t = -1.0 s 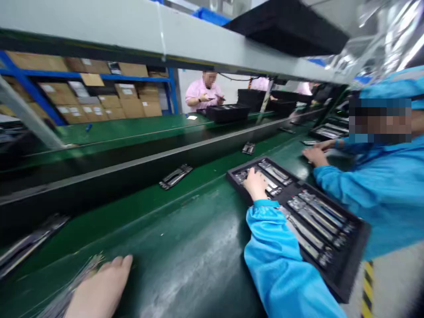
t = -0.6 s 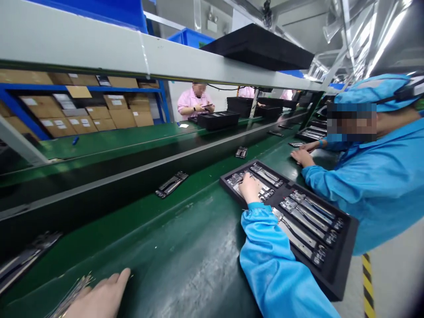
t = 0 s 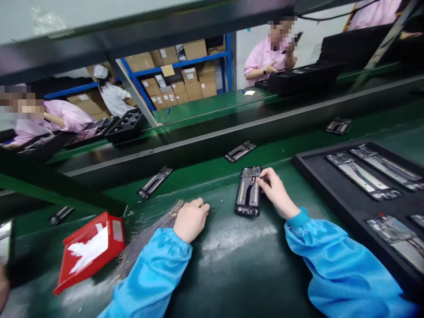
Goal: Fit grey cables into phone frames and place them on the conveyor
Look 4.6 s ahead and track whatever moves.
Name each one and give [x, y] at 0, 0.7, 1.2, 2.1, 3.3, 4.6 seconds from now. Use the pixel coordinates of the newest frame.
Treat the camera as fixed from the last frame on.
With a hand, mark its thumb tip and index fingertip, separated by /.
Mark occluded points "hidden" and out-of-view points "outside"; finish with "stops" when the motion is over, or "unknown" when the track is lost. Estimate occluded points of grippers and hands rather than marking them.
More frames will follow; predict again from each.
black phone frame: [249, 191] [249, 198] [261, 207] [260, 211] [260, 212] [230, 213]
black tweezers: hidden [261, 212] [250, 197] [247, 203] [264, 203] [274, 217]
left hand: [205, 211]/[205, 215] [214, 212]/[215, 215] [226, 209]/[228, 211] [230, 214]/[230, 216] [226, 214]/[227, 215] [245, 230]/[244, 233]
right hand: [259, 179]/[261, 178] [256, 216]/[250, 212] [238, 196]/[234, 198] [238, 207]/[240, 208] [256, 203]/[255, 206] [260, 224]/[259, 224]

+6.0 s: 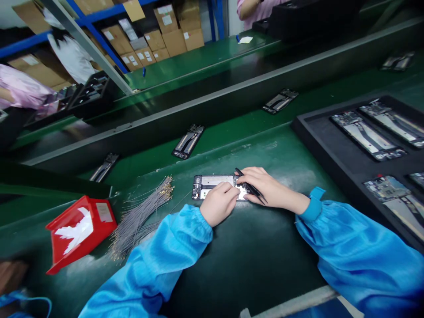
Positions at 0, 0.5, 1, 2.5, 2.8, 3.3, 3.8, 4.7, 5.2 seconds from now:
black tweezers: [251, 186] [250, 187] [246, 185] [243, 183] [242, 183] [241, 182] [238, 181] stops
left hand: [237, 195]/[239, 196] [237, 199]/[243, 199] [237, 205]/[243, 204] [228, 202]/[235, 202] [229, 203]/[235, 202] [225, 198]/[232, 200] [225, 200]/[231, 204] [225, 195]/[228, 198] [224, 195]/[228, 198]
right hand: [245, 195]/[237, 184] [248, 195]/[237, 185] [248, 196]/[236, 184] [245, 196]/[235, 183] [241, 196]/[235, 182] [238, 196]/[234, 182] [236, 196]/[233, 182] [232, 198]/[233, 184] [231, 198]/[232, 184]

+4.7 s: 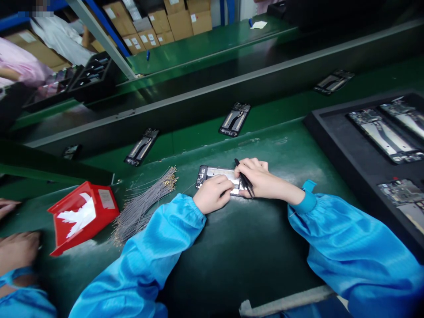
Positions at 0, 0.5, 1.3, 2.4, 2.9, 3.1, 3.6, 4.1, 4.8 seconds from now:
black phone frame: [225, 181] [224, 181] [225, 181] [205, 131] [209, 118] stops
black phone frame: [235, 119] [235, 119] [235, 119] [235, 119] [260, 109] [262, 107] [264, 108] [243, 158] [247, 170]
black tweezers: [244, 178] [243, 178] [242, 178] [223, 133] hidden hidden hidden [240, 181] [240, 168]
left hand: [230, 190]/[233, 193] [229, 189]/[233, 193] [229, 190]/[233, 194] [220, 181]/[224, 182] [203, 171]/[207, 172] [197, 174]/[199, 175] [203, 175]/[205, 177] [211, 178]/[213, 179] [221, 181]/[218, 184]
right hand: [237, 192]/[239, 179] [236, 192]/[238, 179] [239, 190]/[237, 180] [227, 139]/[218, 135] [249, 123]/[252, 116] [251, 115]/[252, 110] [258, 120]/[264, 112] [231, 184]/[234, 182] [228, 173]/[228, 176]

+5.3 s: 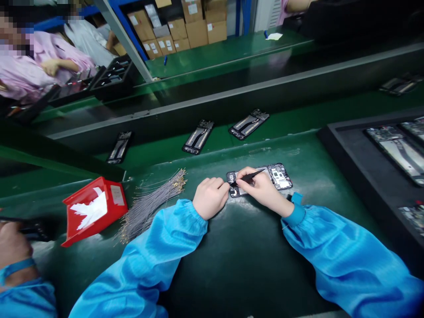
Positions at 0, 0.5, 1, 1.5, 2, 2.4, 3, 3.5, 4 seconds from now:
black phone frame: [259, 180] [259, 180] [260, 180] [234, 182] stops
black tweezers: [249, 177] [246, 185] [291, 160] [291, 188] [287, 190] [284, 190] [283, 189] [277, 206] [282, 187]
left hand: [229, 189]/[224, 192] [229, 189]/[224, 193] [224, 192]/[226, 192] [239, 204]/[235, 206] [248, 196]/[246, 198] stops
right hand: [239, 180]/[238, 182] [237, 186]/[236, 188] [282, 162]/[279, 163] [273, 189]/[274, 192] [271, 192]/[271, 194] [269, 193]/[268, 195] [269, 191]/[270, 195] [265, 203]/[264, 206] [268, 190]/[269, 195]

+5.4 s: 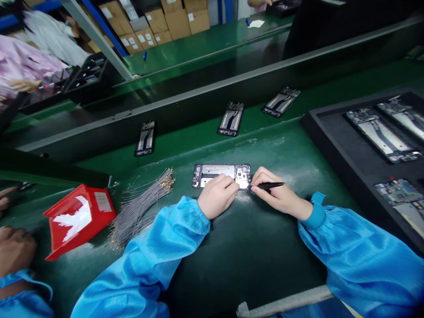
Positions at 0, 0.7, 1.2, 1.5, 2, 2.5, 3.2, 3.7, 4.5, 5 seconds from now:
black tweezers: [268, 185] [270, 177] [269, 178] [268, 179] [270, 185] [270, 181] [265, 192] [253, 178] [250, 176] [249, 176]
left hand: [238, 189]/[237, 191] [238, 189]/[237, 191] [238, 189]/[237, 191] [238, 189]/[237, 191] [238, 190]/[237, 192] [238, 189]/[237, 191] [239, 188]/[237, 190] [237, 185]/[239, 185] [237, 194]/[244, 191] [228, 190]/[237, 190]
right hand: [254, 189]/[255, 191] [256, 181]/[257, 184] [255, 183]/[256, 185] [254, 182]/[256, 185] [254, 189]/[255, 191] [254, 186]/[256, 188] [253, 192]/[253, 195] [247, 185]/[239, 175] stops

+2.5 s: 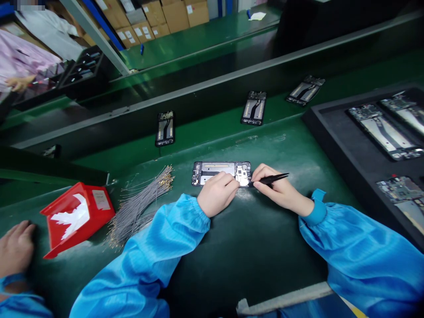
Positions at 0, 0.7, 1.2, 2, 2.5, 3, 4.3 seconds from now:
black tweezers: [271, 178] [265, 190] [253, 176] [250, 174] [249, 173] [246, 173] [240, 173]
left hand: [238, 187]/[237, 189] [238, 186]/[237, 188] [237, 183]/[239, 182] [237, 192]/[244, 189] [228, 188]/[237, 187] [229, 187]/[236, 187] [225, 184]/[230, 186]
right hand: [255, 183]/[256, 186] [253, 190]/[254, 193] [247, 183]/[239, 172] [247, 182]/[238, 172] [247, 182]/[239, 172] [246, 182]/[238, 172] [235, 184]/[233, 171]

